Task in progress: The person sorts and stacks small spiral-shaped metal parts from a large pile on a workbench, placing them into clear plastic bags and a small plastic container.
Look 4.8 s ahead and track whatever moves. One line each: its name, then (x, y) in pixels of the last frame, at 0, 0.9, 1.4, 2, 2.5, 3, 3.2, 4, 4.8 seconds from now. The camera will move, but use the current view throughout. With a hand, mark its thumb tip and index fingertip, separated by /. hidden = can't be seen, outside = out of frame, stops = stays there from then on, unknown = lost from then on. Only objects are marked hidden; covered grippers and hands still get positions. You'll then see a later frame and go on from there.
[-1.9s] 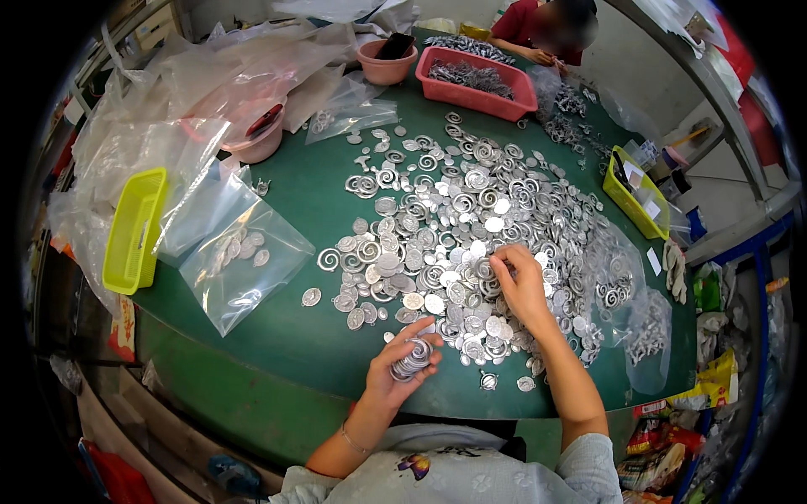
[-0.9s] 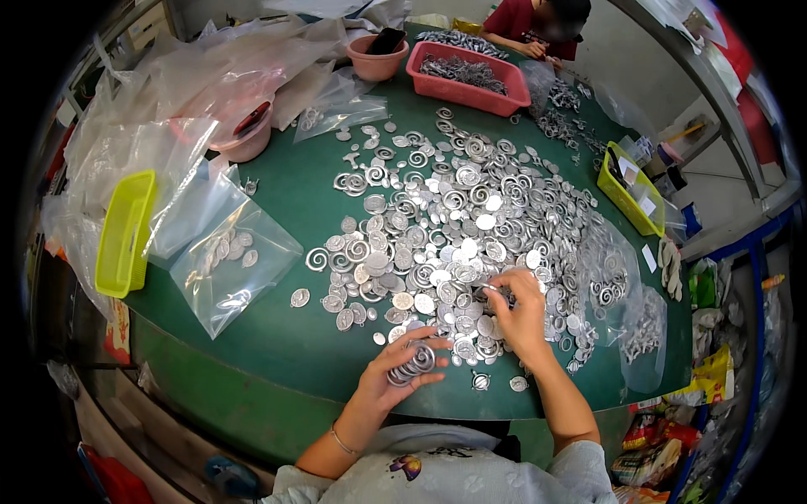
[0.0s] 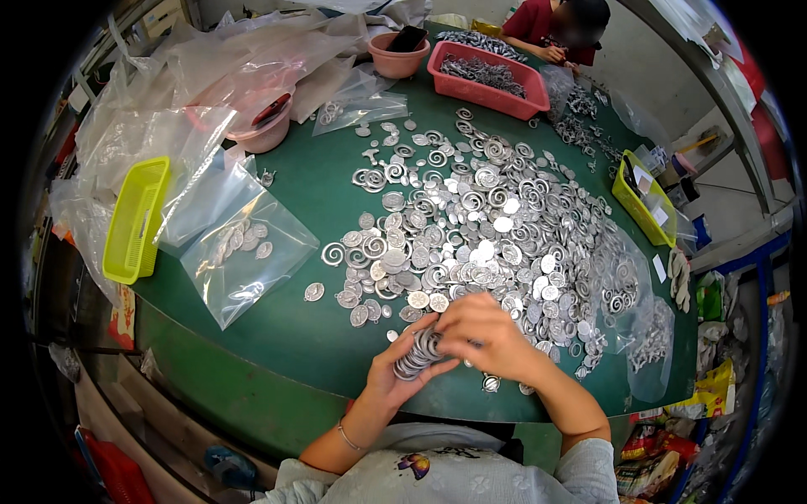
silver metal spiral: hidden hidden hidden hidden (438, 266) (432, 327) hidden hidden hidden
left hand: (407, 337)/(432, 317) (404, 339)/(420, 311) (403, 347)/(425, 323) (406, 342)/(426, 319) (395, 338)/(419, 306) stops
right hand: (447, 339)/(448, 329) (429, 246)/(432, 216) (446, 319)/(434, 298) (424, 236)/(427, 227) (433, 277)/(436, 257) (436, 301)/(429, 294) (429, 265)/(417, 241) (436, 255)/(438, 239) (427, 244)/(424, 236)

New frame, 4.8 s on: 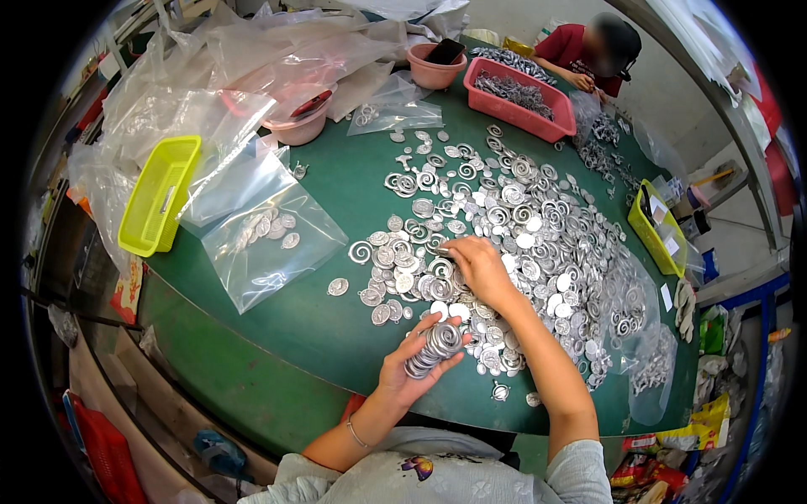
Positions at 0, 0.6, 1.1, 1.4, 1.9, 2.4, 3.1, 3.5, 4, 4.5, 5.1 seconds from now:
stack of silver metal spirals: (434, 350) (435, 349) (442, 348) (447, 364) (530, 386) (628, 311) hidden hidden hidden hidden hidden
right hand: (451, 253)/(448, 245) (444, 297)/(451, 279) (468, 331)/(463, 315) (475, 364)/(481, 327) (585, 405)/(586, 399) (572, 401)/(576, 397) (555, 284)/(575, 264) (549, 252)/(565, 244) (558, 252)/(574, 243) (534, 266)/(552, 246) (534, 217)/(539, 212)

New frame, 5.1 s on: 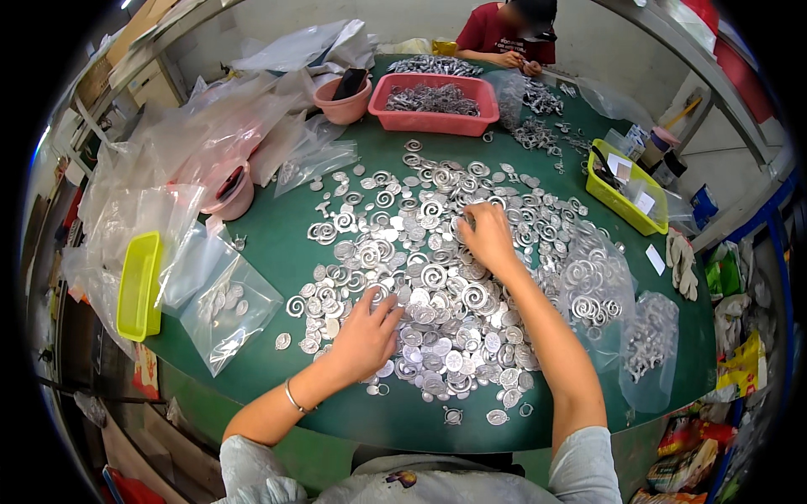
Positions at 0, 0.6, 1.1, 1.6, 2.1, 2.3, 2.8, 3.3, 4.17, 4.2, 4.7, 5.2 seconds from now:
bunch of silver metal spirals: hidden hidden hidden hidden hidden hidden hidden (448, 380) (438, 384) (438, 383) (433, 371) (425, 364)
small silver metal part: hidden hidden (506, 284) (642, 387) hidden hidden hidden hidden hidden hidden hidden hidden
left hand: (393, 336)/(400, 310) (394, 345)/(397, 322) (379, 334)/(386, 318) (363, 323)/(370, 310) (366, 324)/(372, 308) (375, 330)/(379, 317) (365, 323)/(374, 309) (451, 351)/(475, 373) (448, 360)/(471, 364) (448, 359)/(471, 363) (439, 347)/(462, 342) (430, 339)/(455, 327)
right hand: (460, 225)/(466, 218) (465, 209)/(467, 206) (511, 274)/(505, 264) (641, 393)/(646, 390) (584, 374)/(589, 365) (525, 355)/(535, 334) (464, 313)/(470, 298) (478, 312)/(487, 304) (513, 288)/(525, 281) (512, 289)/(524, 283) (477, 258)/(489, 243) (503, 236)/(500, 234)

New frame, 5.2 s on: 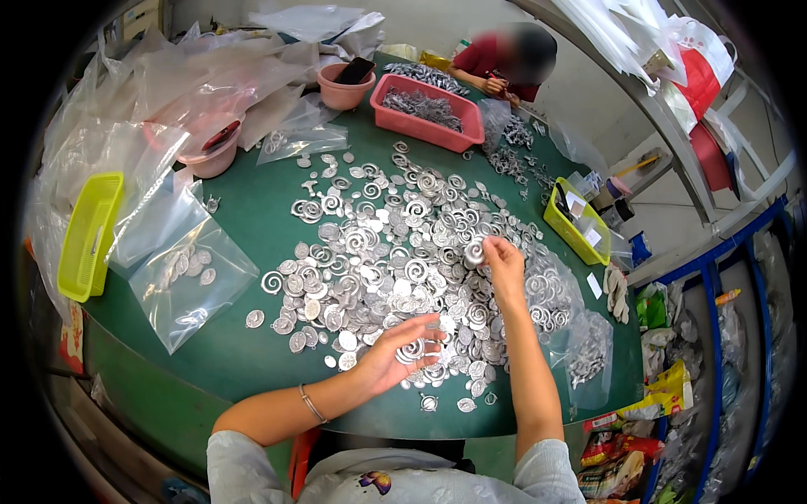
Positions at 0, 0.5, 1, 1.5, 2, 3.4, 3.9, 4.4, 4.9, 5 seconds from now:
bunch of silver metal spirals: (410, 350) (415, 341) (410, 344) (405, 339) (408, 345) (417, 333) (412, 324) stops
silver metal spiral: hidden (449, 255) (440, 311) hidden hidden hidden hidden hidden hidden hidden
left hand: (420, 326)/(438, 318) (425, 330)/(436, 312) (413, 314)/(430, 309) (406, 308)/(426, 303) (419, 324)/(430, 320) (414, 316)/(429, 306) (415, 315)/(423, 284) (414, 315)/(424, 290) stops
right hand: (483, 244)/(478, 242) (450, 255)/(459, 247) (452, 293)/(453, 289) (453, 272)/(460, 270) (442, 224)/(467, 216) (480, 231)/(491, 229) (478, 233)/(487, 230) (468, 236)/(475, 229) (461, 226)/(468, 215) (461, 229)/(468, 217)

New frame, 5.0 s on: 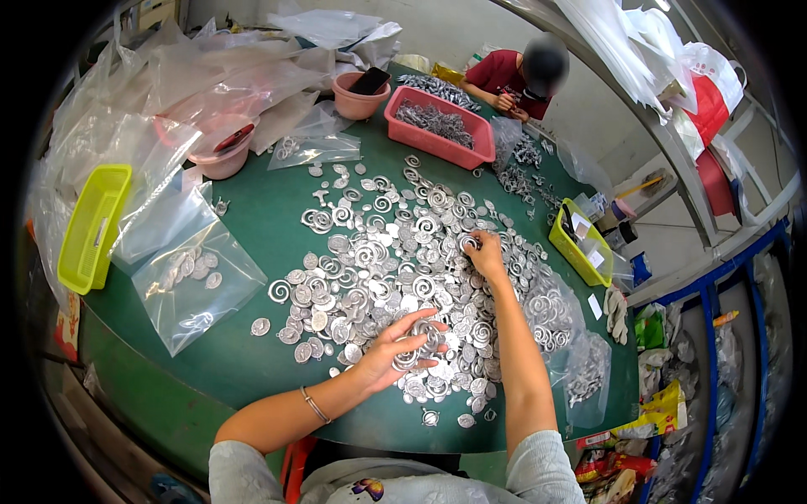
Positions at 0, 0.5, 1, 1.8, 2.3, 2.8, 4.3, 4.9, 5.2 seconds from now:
silver metal spiral: (469, 242) (483, 233) (487, 211) hidden hidden hidden hidden hidden hidden
silver metal spiral: hidden hidden hidden hidden hidden hidden (464, 216) (473, 222) (486, 211)
left hand: (424, 336)/(434, 311) (426, 335)/(435, 311) (426, 333)/(437, 312) (408, 319)/(429, 309) (409, 323)/(428, 313) (421, 338)/(435, 318) unknown
right hand: (466, 247)/(474, 235) (477, 236)/(486, 226) (487, 207)/(484, 203) (465, 232)/(470, 219) (484, 244)/(494, 232) (460, 227)/(470, 207) (463, 217)/(473, 211) (468, 221)/(478, 215) (479, 209)/(486, 205)

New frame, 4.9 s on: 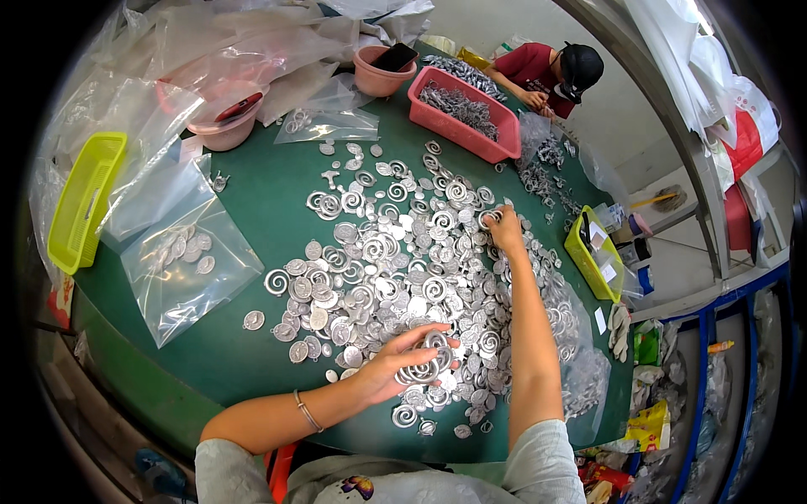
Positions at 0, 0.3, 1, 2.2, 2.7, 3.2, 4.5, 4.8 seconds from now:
bunch of silver metal spirals: (425, 359) (426, 359) (428, 365) (552, 350) hidden hidden hidden hidden
silver metal spiral: (489, 219) (505, 210) hidden hidden hidden hidden hidden hidden
left hand: (433, 351)/(449, 328) (435, 351)/(451, 327) (419, 342)/(441, 326) (568, 347)/(564, 331) (413, 422)/(430, 403) (340, 388)/(361, 377) (423, 429)/(435, 419) (423, 421)/(435, 409)
right hand: (484, 217)/(495, 213) (499, 208)/(507, 204) (439, 350)/(439, 328) (521, 419)/(531, 412) (515, 416)/(522, 410) (479, 401)/(487, 392) (468, 374)/(477, 364) (462, 409)/(462, 404)

